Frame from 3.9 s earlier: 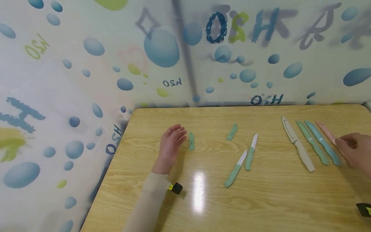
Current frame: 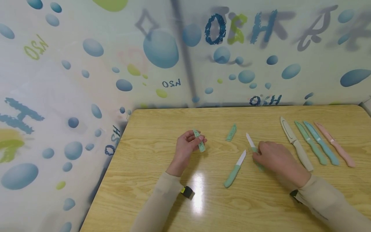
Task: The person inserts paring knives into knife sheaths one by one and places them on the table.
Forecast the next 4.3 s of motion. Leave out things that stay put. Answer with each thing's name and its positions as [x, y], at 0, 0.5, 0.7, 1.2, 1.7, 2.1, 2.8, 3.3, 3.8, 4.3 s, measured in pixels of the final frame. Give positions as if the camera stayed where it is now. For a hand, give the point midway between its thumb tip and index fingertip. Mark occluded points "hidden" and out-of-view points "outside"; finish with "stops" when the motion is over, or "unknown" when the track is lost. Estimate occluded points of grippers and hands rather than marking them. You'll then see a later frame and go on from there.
green knife sheath: [199, 141] [199, 142] [199, 142] [203, 143] [206, 143] [209, 142] [212, 143] [214, 143] [218, 144] [221, 145]
green paring knife with white blade: [255, 150] [255, 151] [257, 150] [260, 146] [256, 152] [249, 156] [243, 158] [243, 157] [241, 156] [240, 155]
left hand: [199, 135] [198, 136] [198, 136] [201, 136] [203, 137] [206, 136] [210, 137] [211, 137] [215, 138] [218, 139]
right hand: [254, 156] [255, 155] [257, 154] [259, 148] [252, 153] [245, 157] [241, 159] [240, 159] [237, 157] [235, 155]

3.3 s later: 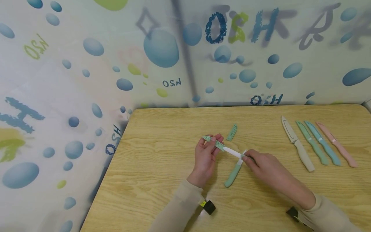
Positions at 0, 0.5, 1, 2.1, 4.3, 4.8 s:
green knife sheath: [214, 142] [218, 143] [221, 144] [225, 143] hidden hidden
left hand: [211, 137] [216, 138] [218, 139] [221, 138] [190, 135] [202, 128]

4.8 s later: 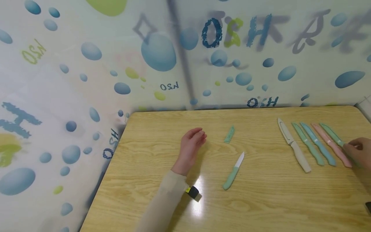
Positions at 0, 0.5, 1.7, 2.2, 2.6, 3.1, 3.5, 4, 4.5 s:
green knife sheath: [230, 135] [230, 135] [233, 131] [226, 126] [218, 128] [210, 130] [204, 133] [200, 136] [198, 138]
left hand: [200, 131] [218, 127] [228, 135] [224, 127] [218, 125] [208, 127] [203, 131] [199, 132] [197, 134]

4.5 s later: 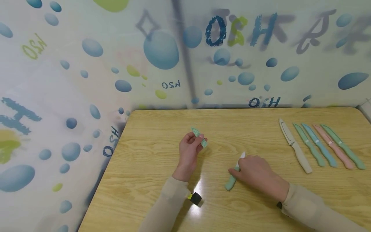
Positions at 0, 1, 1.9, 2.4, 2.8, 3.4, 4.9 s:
green knife sheath: [199, 137] [201, 140] [206, 143] [210, 144] [212, 145] [214, 146] [225, 148]
green paring knife with white blade: [236, 171] [244, 167] [247, 158] stops
left hand: [198, 134] [199, 135] [204, 139] [207, 141] [209, 141] [212, 142] [224, 145]
right hand: [235, 173] [243, 170] [245, 160] [242, 161] stops

